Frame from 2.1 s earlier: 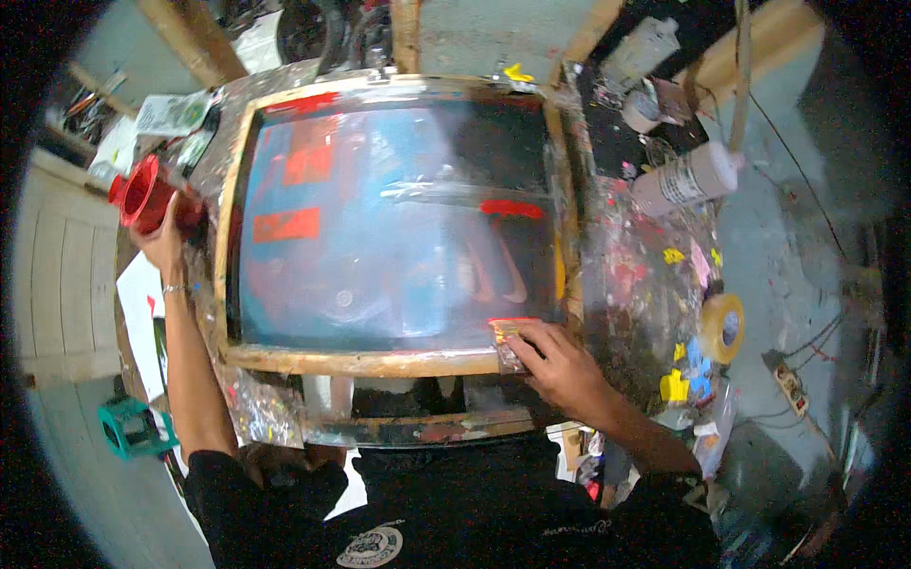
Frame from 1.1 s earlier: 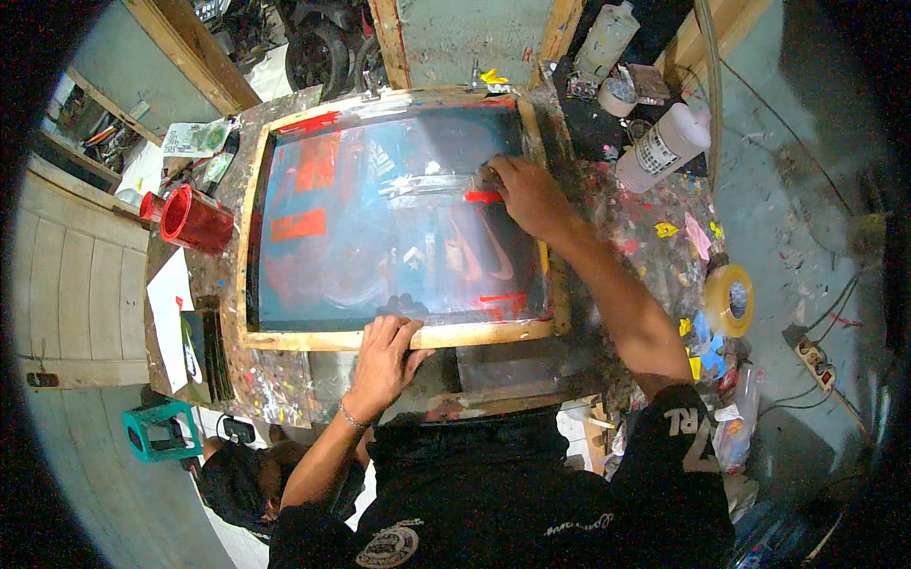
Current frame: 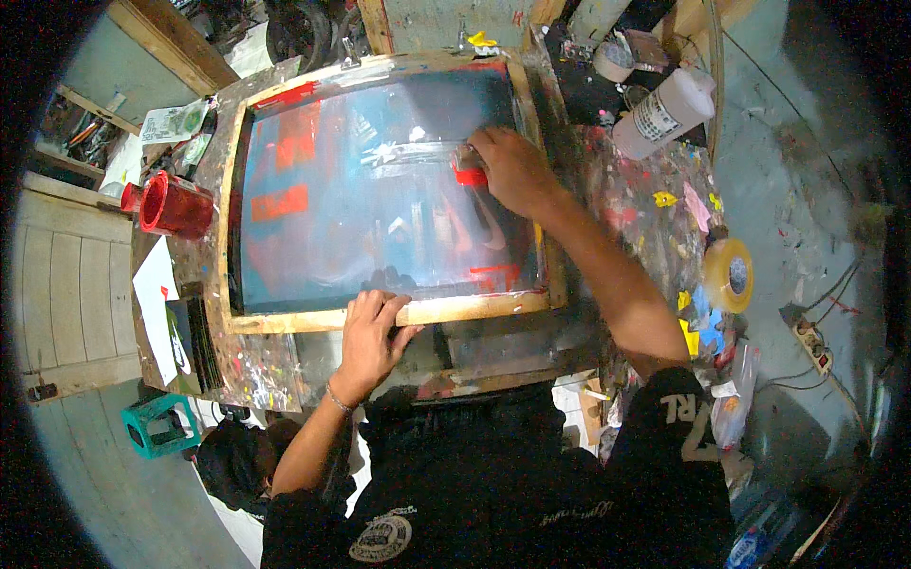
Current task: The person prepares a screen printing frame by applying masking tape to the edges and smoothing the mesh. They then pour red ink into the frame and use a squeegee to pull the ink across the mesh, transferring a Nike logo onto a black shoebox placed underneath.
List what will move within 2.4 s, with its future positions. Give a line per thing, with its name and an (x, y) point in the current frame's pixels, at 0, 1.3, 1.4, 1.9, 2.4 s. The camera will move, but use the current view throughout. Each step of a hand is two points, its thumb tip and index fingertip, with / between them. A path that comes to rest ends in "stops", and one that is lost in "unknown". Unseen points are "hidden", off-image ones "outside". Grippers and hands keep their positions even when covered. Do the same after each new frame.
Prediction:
small wooden squeegee: (478, 154) (499, 285) stops
wooden screen printing frame: (384, 196) (373, 186) stops
right hand: (487, 161)/(473, 143) (511, 304)/(486, 268) (511, 305)/(487, 268) (512, 305)/(493, 272) (501, 314)/(495, 268)

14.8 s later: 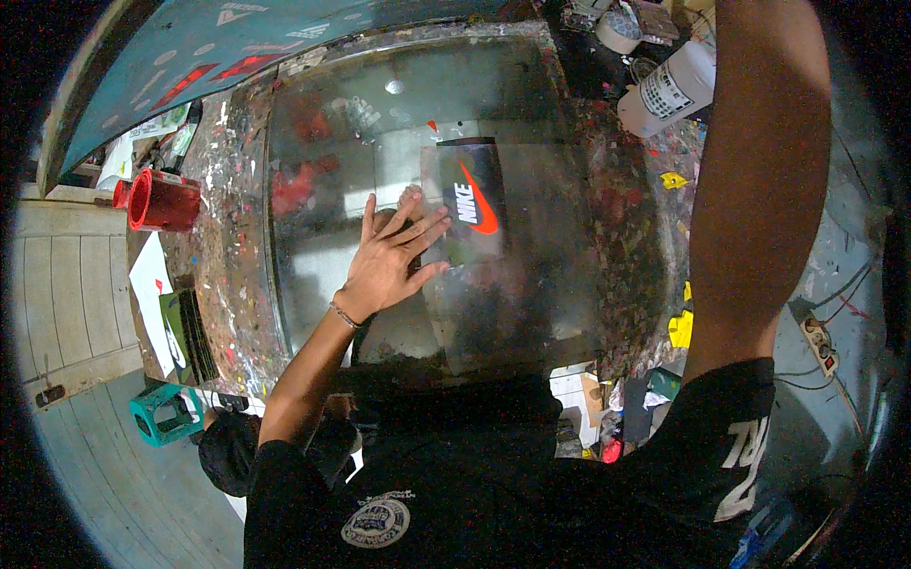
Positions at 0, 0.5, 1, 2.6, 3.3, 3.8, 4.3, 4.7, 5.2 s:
small wooden squeegee: hidden hidden hidden (489, 227) (481, 167) (469, 135) (486, 226) (475, 144) (483, 256)
wooden screen printing frame: hidden hidden (202, 59) (358, 180) stops
clear plastic sheet: (477, 235) (476, 235) (624, 223) (655, 230) stops
left hand: (444, 266)/(447, 222) (437, 258)/(437, 219) (678, 295)/(676, 258) (423, 315)/(393, 291) (419, 317)/(390, 296) (416, 317)/(389, 293) stops

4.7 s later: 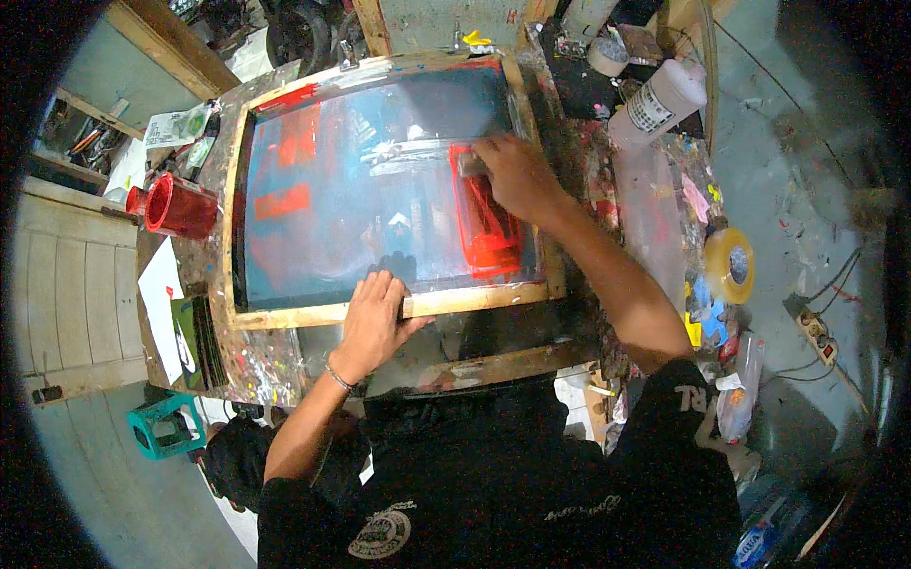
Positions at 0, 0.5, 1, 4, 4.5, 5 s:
small wooden squeegee: (481, 162) (491, 262) (517, 101) hidden hidden hidden
wooden screen printing frame: (380, 189) (380, 190) (350, 143) hidden hidden (334, 11)
green camouflage Nike panel: (484, 220) (484, 220) (484, 220) (427, 327) (384, 367) (308, 333)
left hand: (427, 319)/(401, 297) (429, 316)/(400, 295) (383, 222)/(340, 165) (422, 387)/(426, 385) (358, 409)/(357, 407) (285, 381)/(288, 379)
right hand: (494, 168)/(479, 153) (503, 268)/(493, 257) (469, 112)/(544, 101) unknown

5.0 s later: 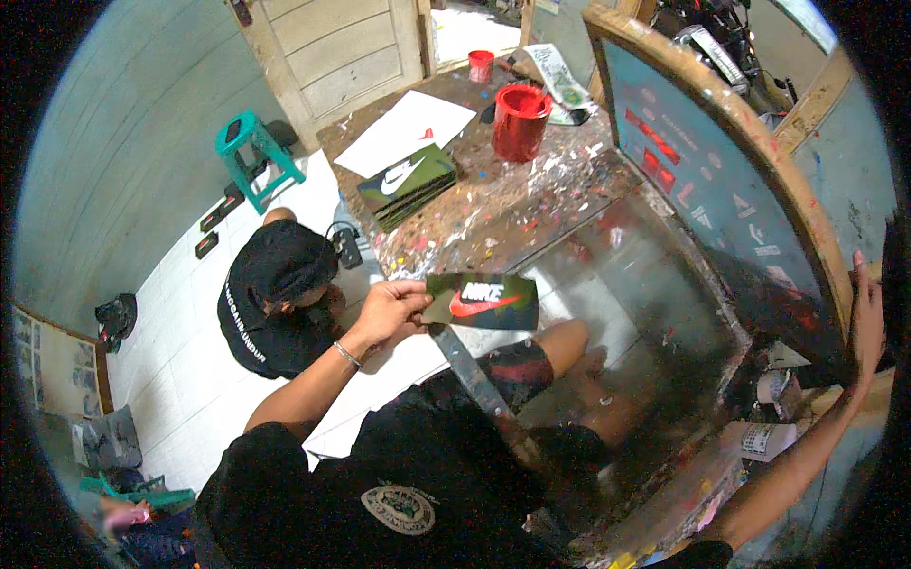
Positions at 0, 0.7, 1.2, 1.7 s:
wooden screen printing frame: (719, 192) (740, 214) (740, 222) (741, 235)
green camouflage Nike panel: (481, 300) (418, 129) stops
green camouflage Nike panel: (404, 176) (404, 176) (413, 173) (470, 174)
left hand: (425, 295)/(428, 297) (415, 134)/(407, 124) (403, 193)/(395, 175) (497, 228)/(498, 220)
right hand: (860, 270)/(859, 267) (867, 295)/(871, 265) unknown

